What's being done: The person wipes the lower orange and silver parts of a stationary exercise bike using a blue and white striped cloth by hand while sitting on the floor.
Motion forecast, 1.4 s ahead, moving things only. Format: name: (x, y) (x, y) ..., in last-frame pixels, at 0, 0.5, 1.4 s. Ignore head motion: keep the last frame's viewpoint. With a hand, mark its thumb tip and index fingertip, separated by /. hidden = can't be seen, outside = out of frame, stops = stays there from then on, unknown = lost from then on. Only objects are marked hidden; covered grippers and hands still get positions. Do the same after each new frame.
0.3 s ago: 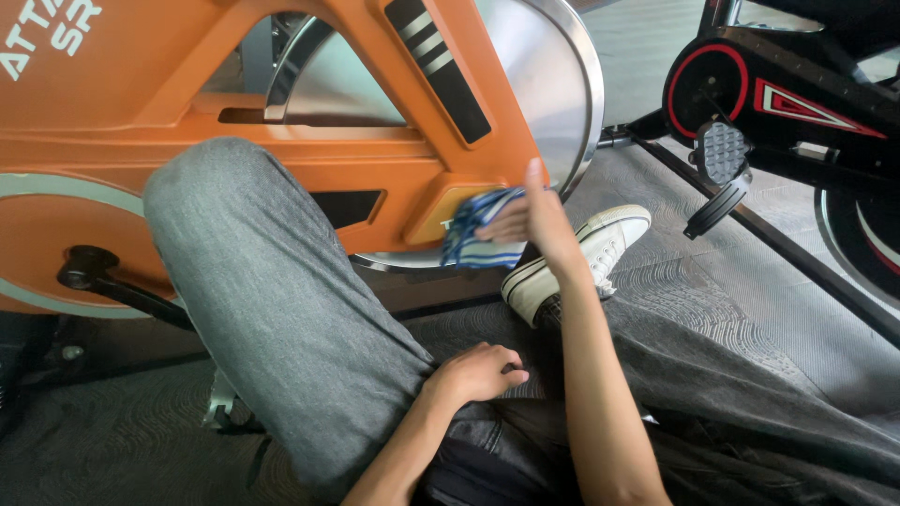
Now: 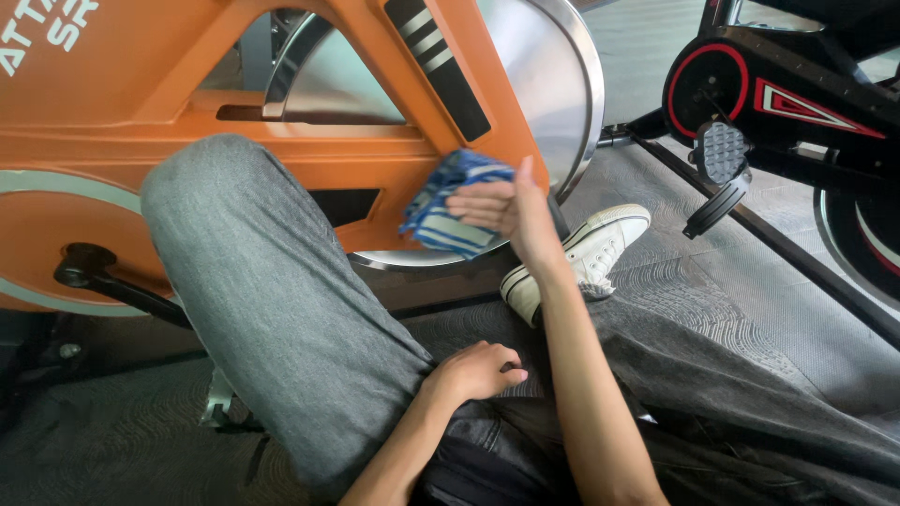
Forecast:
blue and white striped cloth: (453, 205) (472, 209) (467, 216)
left hand: (523, 371)/(518, 369) (524, 372)/(518, 370) (474, 261)/(477, 248)
right hand: (531, 159)/(456, 192) (545, 153)/(479, 203) (541, 164)/(483, 213)

